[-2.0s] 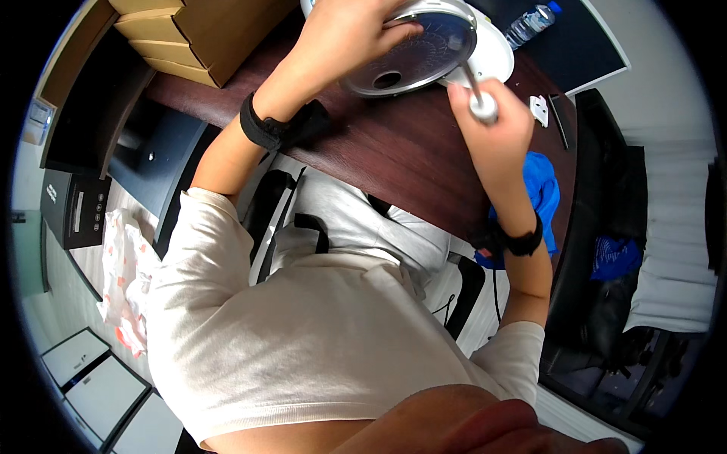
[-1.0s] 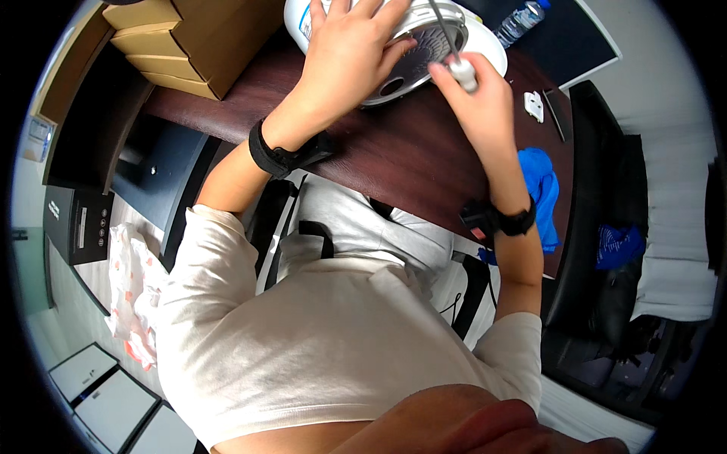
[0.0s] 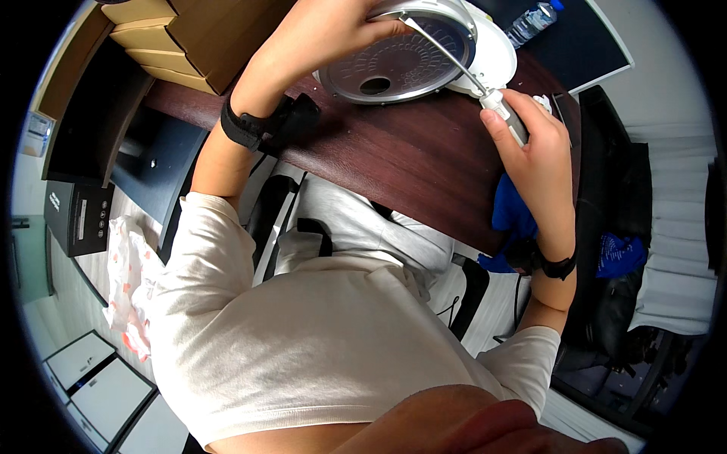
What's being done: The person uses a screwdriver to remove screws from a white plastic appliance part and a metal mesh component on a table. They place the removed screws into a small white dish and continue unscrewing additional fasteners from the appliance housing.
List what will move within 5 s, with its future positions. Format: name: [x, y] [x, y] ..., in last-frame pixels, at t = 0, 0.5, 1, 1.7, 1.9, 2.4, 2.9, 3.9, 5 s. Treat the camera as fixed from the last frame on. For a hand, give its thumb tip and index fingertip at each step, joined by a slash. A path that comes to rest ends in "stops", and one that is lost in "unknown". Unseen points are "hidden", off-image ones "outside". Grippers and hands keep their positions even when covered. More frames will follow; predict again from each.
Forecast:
screwdriver with gray and white handle: [490, 98] [493, 98] [502, 96] [508, 98] [504, 108] [448, 131] [445, 131] [465, 124] [478, 140]
left hand: [396, 22]/outside [396, 21]/outside [399, 23]/outside [400, 33]/outside [403, 30]/outside [398, 29]/outside [400, 30]/outside [403, 32]/outside [388, 30]/[394, 23]
right hand: [483, 116]/[498, 96] [488, 113]/[501, 97] [497, 112]/[515, 101] [508, 123]/[531, 107] [502, 125]/[521, 115] [466, 130]/[426, 145] [463, 132]/[417, 145] [463, 133]/[467, 135] [476, 145]/[465, 152]

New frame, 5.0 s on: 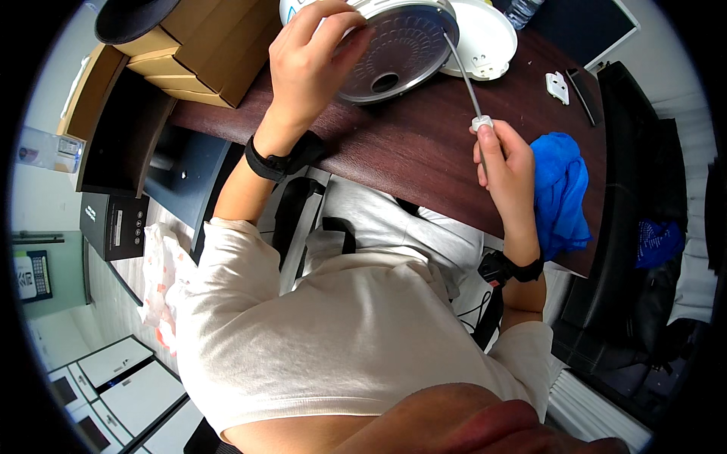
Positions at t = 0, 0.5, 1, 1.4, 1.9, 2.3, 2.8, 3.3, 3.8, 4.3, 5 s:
screwdriver with gray and white handle: [480, 120] [478, 124] [477, 127] [476, 129] [471, 129] [468, 131] [466, 121] [471, 92] [422, 21] [415, 30] [410, 32]
white rice cooker with metal inner lid: [375, 34] [375, 34] [375, 34] [375, 34] [375, 34] [375, 34] [372, 35] [368, 37] [362, 32] [354, 39] [353, 38]
left hand: [365, 27]/[365, 19] [364, 26]/[362, 19] [367, 27]/[363, 21] [365, 29]/[363, 17] [365, 29]/[365, 17] [367, 29]/[358, 9] [374, 30]/outside [365, 35]/outside [375, 44]/outside [374, 54]/[375, 7] [368, 54]/[369, 11]

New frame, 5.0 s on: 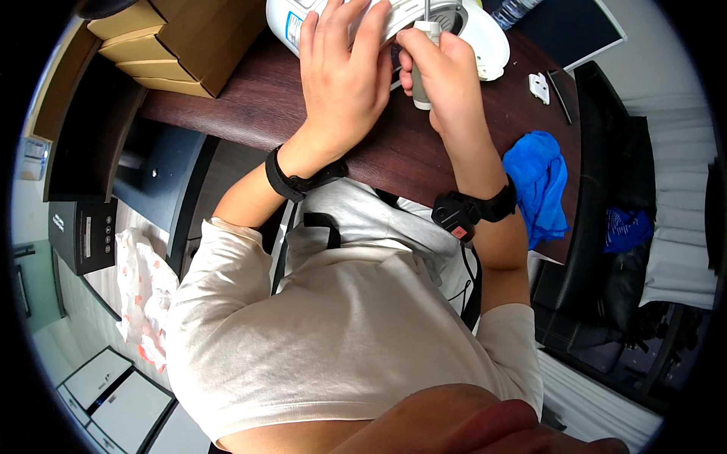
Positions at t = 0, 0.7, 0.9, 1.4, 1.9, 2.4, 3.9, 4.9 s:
screwdriver with gray and white handle: [427, 30] [454, 80] [473, 124] [460, 116] [460, 117] [496, 87] [460, 125] [465, 118]
left hand: [379, 46]/[393, 3] [386, 52]/[394, 7] [391, 49]/[395, 5] [387, 43]/[390, 4] [388, 44]/[391, 5] [381, 44]/outside [379, 46]/[374, 0] unknown
right hand: [397, 32]/[396, 44] [438, 92]/[441, 88] [460, 133]/[465, 125] [449, 125]/[452, 119] [448, 127]/[450, 121] [485, 102]/[495, 92] [472, 128]/[452, 130] [471, 126]/[458, 115]

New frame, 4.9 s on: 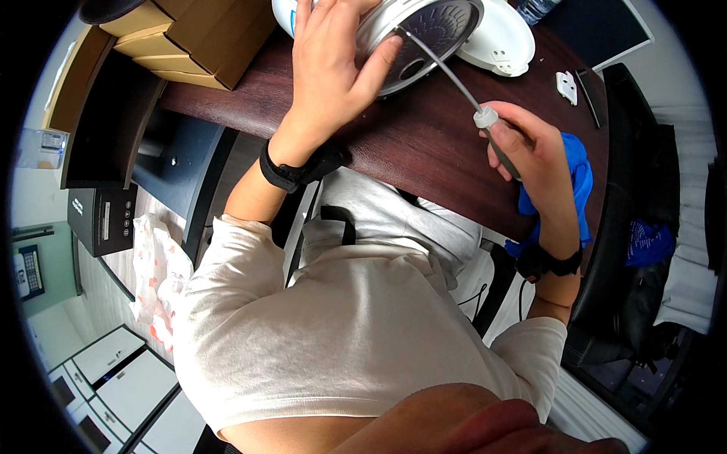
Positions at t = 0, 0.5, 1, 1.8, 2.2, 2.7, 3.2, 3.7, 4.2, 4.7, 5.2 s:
screwdriver with gray and white handle: [484, 116] [485, 115] [506, 90] [509, 100] [519, 100] [524, 88] [499, 111] [498, 112] [493, 102] [503, 103] [519, 90]
right hand: [490, 124]/[477, 112] [491, 126]/[480, 111] [507, 94]/[504, 97] [560, 110]/[533, 106] [588, 135]/[547, 123] [578, 149]/[582, 112] [529, 175]/[531, 155] [548, 154]/[529, 127] [543, 135]/[516, 116] [556, 139]/[532, 123] [551, 159]/[582, 126]

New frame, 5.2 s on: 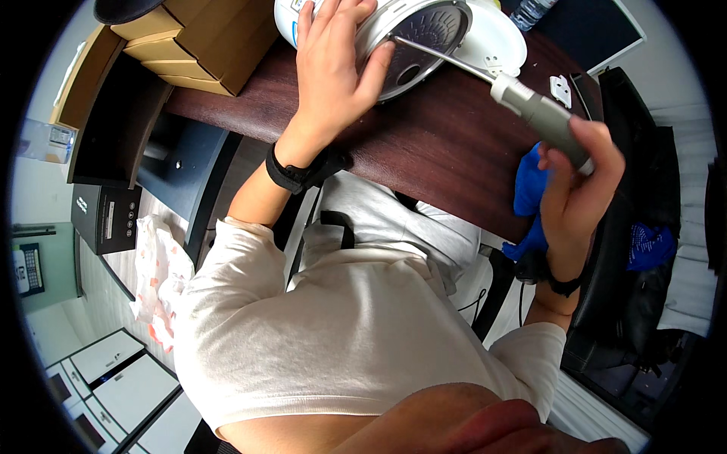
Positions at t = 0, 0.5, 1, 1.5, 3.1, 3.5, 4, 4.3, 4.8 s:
screwdriver with gray and white handle: [503, 87] [503, 87] [514, 70] [465, 122] [463, 113] [476, 97] [518, 15] [566, 72] [446, 29]
right hand: [538, 152]/[565, 117] [564, 115]/[537, 101] [571, 109]/[576, 82] [466, 202]/[474, 185] [471, 161]/[484, 153] [484, 130]/[491, 104] [556, 27]/outside [545, 62]/[559, 55] [408, 31]/[414, 38]

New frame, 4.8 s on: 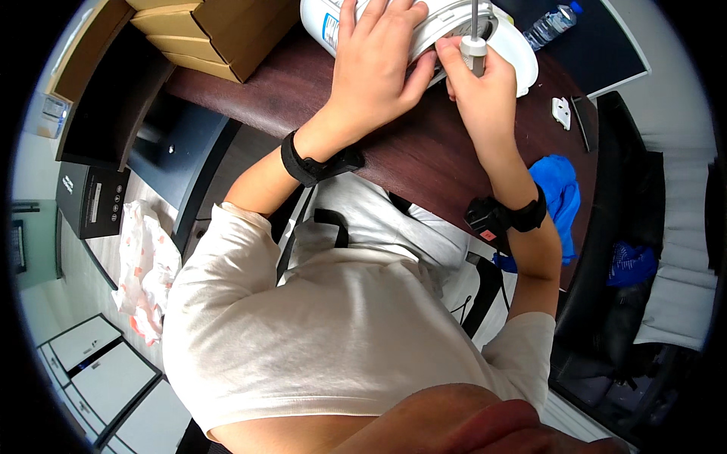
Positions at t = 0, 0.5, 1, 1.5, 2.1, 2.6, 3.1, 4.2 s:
screwdriver with gray and white handle: [474, 45] [468, 40] [443, 58] [469, 51] [447, 58] [460, 48] [472, 49] [518, 103]
right hand: [437, 42]/[440, 49] [438, 42]/[454, 45] [439, 60]/[447, 38] [440, 45]/[455, 39] [445, 56]/[452, 37] [438, 49]/[453, 35] [447, 46]/[463, 35] [503, 110]/[497, 101]

